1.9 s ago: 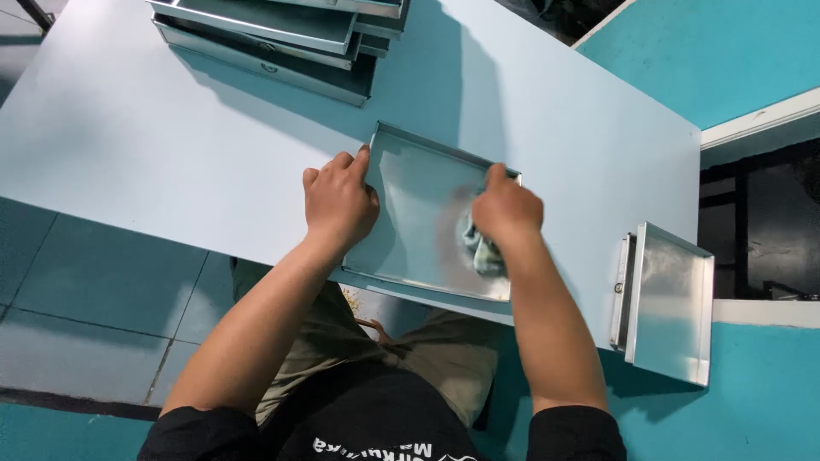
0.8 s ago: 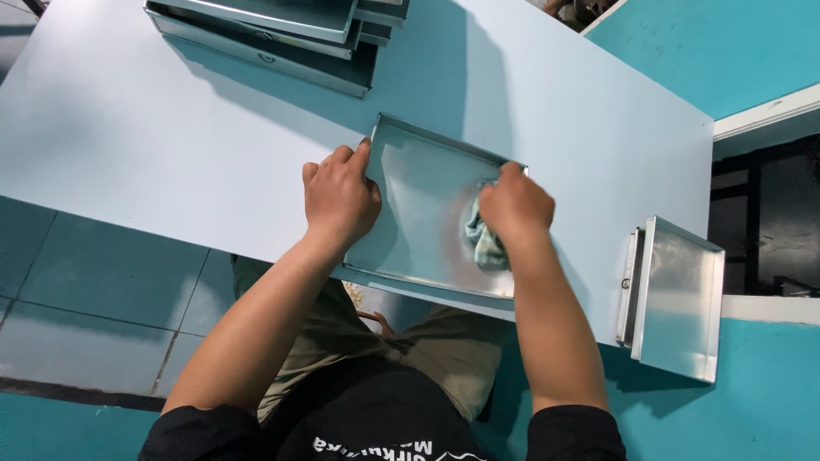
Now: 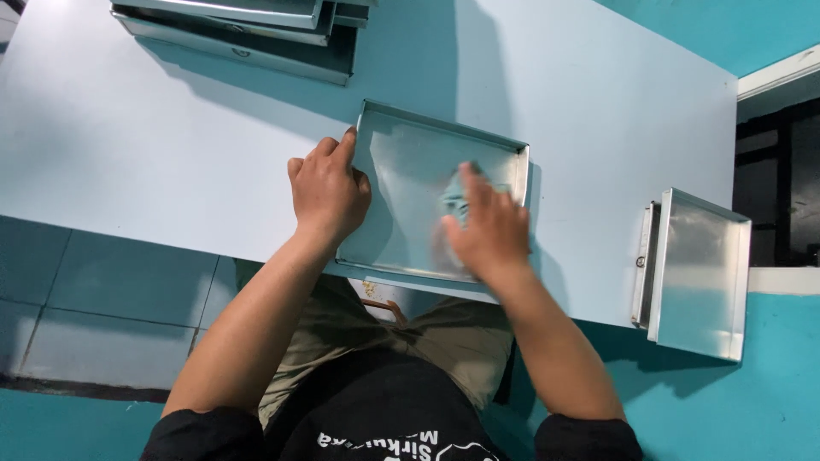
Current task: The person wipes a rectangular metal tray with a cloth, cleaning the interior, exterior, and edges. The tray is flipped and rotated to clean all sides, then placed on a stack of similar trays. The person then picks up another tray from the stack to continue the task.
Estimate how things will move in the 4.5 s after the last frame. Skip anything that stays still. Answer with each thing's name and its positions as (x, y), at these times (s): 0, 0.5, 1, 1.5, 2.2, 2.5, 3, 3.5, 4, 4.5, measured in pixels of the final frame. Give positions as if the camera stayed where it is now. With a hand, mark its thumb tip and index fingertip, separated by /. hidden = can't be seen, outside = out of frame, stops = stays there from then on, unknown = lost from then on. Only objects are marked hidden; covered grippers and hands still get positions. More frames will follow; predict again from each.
light green cloth: (469, 205) (455, 188) (398, 165) (399, 179) (406, 154) (458, 179) (508, 197) (414, 201) (468, 179) (419, 206)
right hand: (451, 222)/(467, 165) (440, 186)/(455, 148) (380, 158)/(370, 120) (394, 205)/(368, 172) (386, 157)/(373, 124) (437, 164)/(438, 151) (491, 175)/(511, 162) (402, 224)/(381, 189) (461, 187)/(454, 149) (402, 248)/(383, 228)

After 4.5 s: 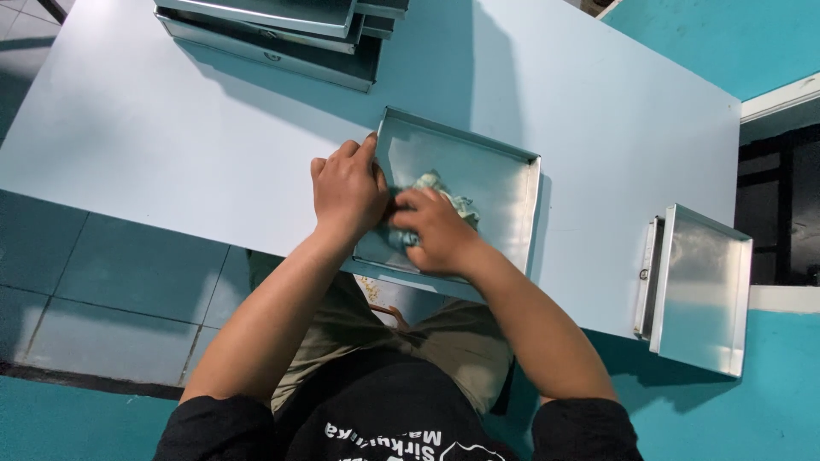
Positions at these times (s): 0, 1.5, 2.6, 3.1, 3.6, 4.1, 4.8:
light green cloth: (430, 210) (479, 242) (488, 239) (434, 229) (557, 261) (576, 180) (453, 244)
right hand: (412, 250)/(395, 230) (482, 278)/(450, 276) (486, 273)/(459, 277) (417, 269)/(395, 259) (518, 284)/(504, 288) (526, 187)/(517, 182) (454, 270)/(430, 255)

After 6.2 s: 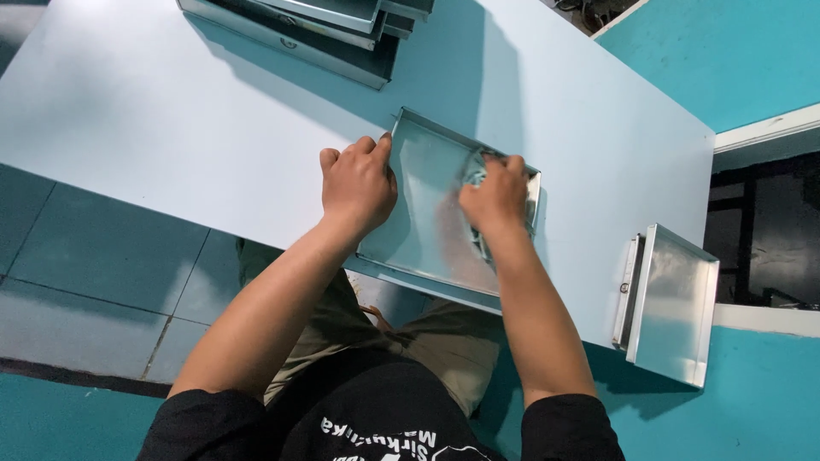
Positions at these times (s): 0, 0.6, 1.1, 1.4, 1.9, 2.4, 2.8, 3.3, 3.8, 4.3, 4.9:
light green cloth: (484, 200) (421, 170) (423, 167) (422, 166) (413, 230) (414, 230) (421, 231) (475, 222) (454, 185) (436, 174) (486, 230)
left hand: (378, 170)/(387, 143) (394, 171)/(389, 145) (388, 276)/(360, 209) (381, 267)/(365, 221) (374, 264)/(362, 221) (368, 214)/(361, 196) (377, 187)/(372, 172) (377, 188)/(377, 178) (371, 183)/(379, 169) stops
right hand: (474, 191)/(486, 165) (408, 167)/(407, 126) (406, 167)/(404, 128) (411, 175)/(403, 137) (403, 264)/(374, 243) (385, 268)/(373, 242) (381, 256)/(377, 240) (462, 231)/(464, 214) (414, 172)/(429, 152) (393, 183)/(396, 155) (474, 194)/(495, 179)

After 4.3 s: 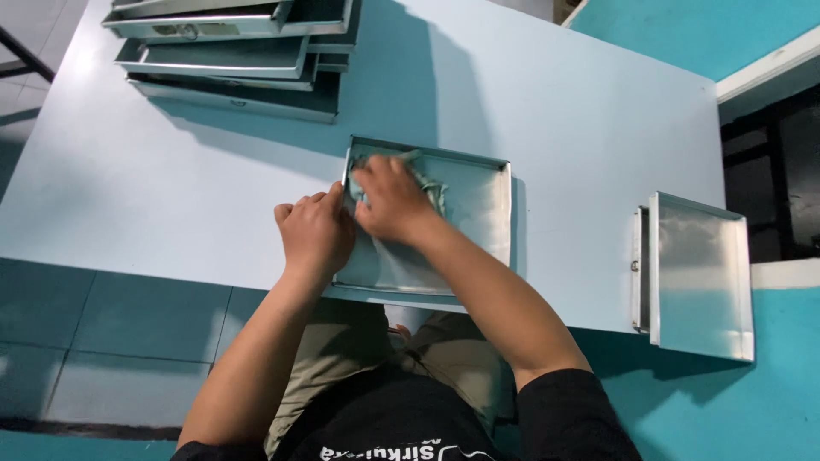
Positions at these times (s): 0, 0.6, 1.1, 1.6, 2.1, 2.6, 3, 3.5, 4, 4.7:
rectangular metal tray: (424, 219) (426, 220) (425, 223) (425, 224) (424, 221) (426, 220) (426, 222) (425, 225) (425, 227) (460, 229)
light green cloth: (404, 190) (468, 234) (391, 228) (487, 229) (423, 226) (466, 235) (407, 246) (537, 248) (519, 268) (538, 316)
left hand: (340, 212)/(343, 196) (338, 215)/(345, 192) (341, 216)/(343, 194) (342, 218)/(345, 196) (342, 215)/(344, 195) (343, 215)/(348, 193) (341, 217)/(347, 199) (345, 218)/(345, 193) (348, 216)/(344, 187) (338, 241)/(341, 196)
right hand: (364, 207)/(361, 181) (448, 201)/(467, 182) (369, 242)/(354, 206) (479, 195)/(493, 193) (404, 238)/(402, 204) (462, 234)/(457, 196) (395, 275)/(364, 237) (551, 244)/(569, 193) (524, 253)/(522, 214) (551, 306)/(575, 247)

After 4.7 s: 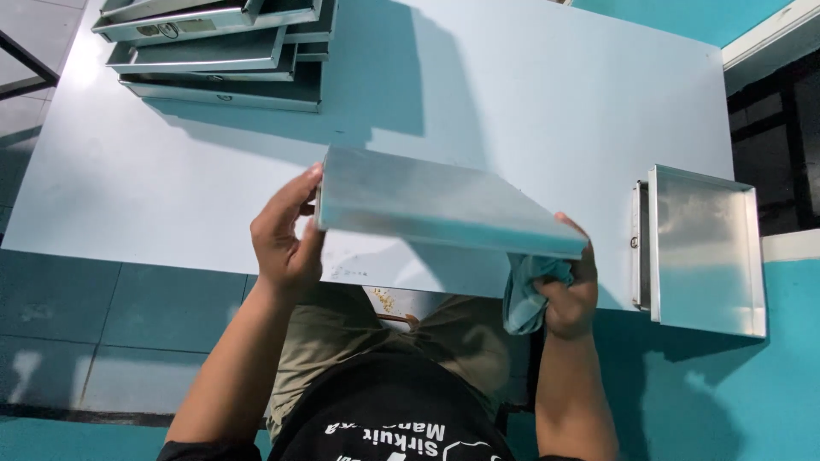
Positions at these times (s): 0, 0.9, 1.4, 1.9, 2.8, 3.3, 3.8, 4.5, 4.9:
rectangular metal tray: (443, 205) (408, 223) (411, 225) (410, 220) stops
light green cloth: (529, 291) (557, 328) (546, 313) (492, 240) (494, 213) (497, 250) (491, 215) (494, 174) (481, 241)
left hand: (318, 217)/(318, 174) (333, 229)/(327, 204) (389, 283)/(377, 247) (429, 280)/(446, 252) (431, 267)/(441, 250) stops
right hand: (542, 280)/(564, 220) (556, 328)/(538, 276) (544, 323)/(529, 269) (485, 267)/(455, 237) (471, 221)/(467, 202) (476, 260)/(470, 245) (469, 224)/(467, 209) (476, 178)/(475, 162) (463, 259)/(456, 244)

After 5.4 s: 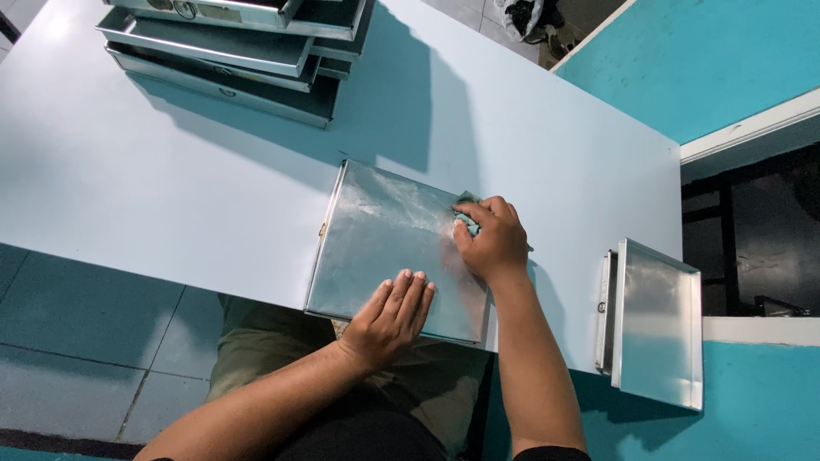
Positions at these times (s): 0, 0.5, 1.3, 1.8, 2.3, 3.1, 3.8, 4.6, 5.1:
light green cloth: (477, 222) (465, 278) (463, 305) (497, 220) (465, 307) (462, 311) (460, 308) (465, 210) (437, 299)
left hand: (416, 305)/(433, 290) (417, 305)/(435, 289) (426, 301)/(430, 298) (428, 304)/(424, 306) (428, 312)/(427, 306) (317, 233)/(311, 233) (335, 271)/(332, 218) (345, 318)/(361, 242) (338, 307)/(367, 245)
right hand: (459, 225)/(459, 212) (440, 293)/(435, 278) (442, 321)/(433, 302) (482, 220)/(479, 204) (444, 325)/(438, 306) (444, 324)/(442, 310) (446, 324)/(442, 310) (449, 217)/(452, 199) (409, 320)/(400, 301)

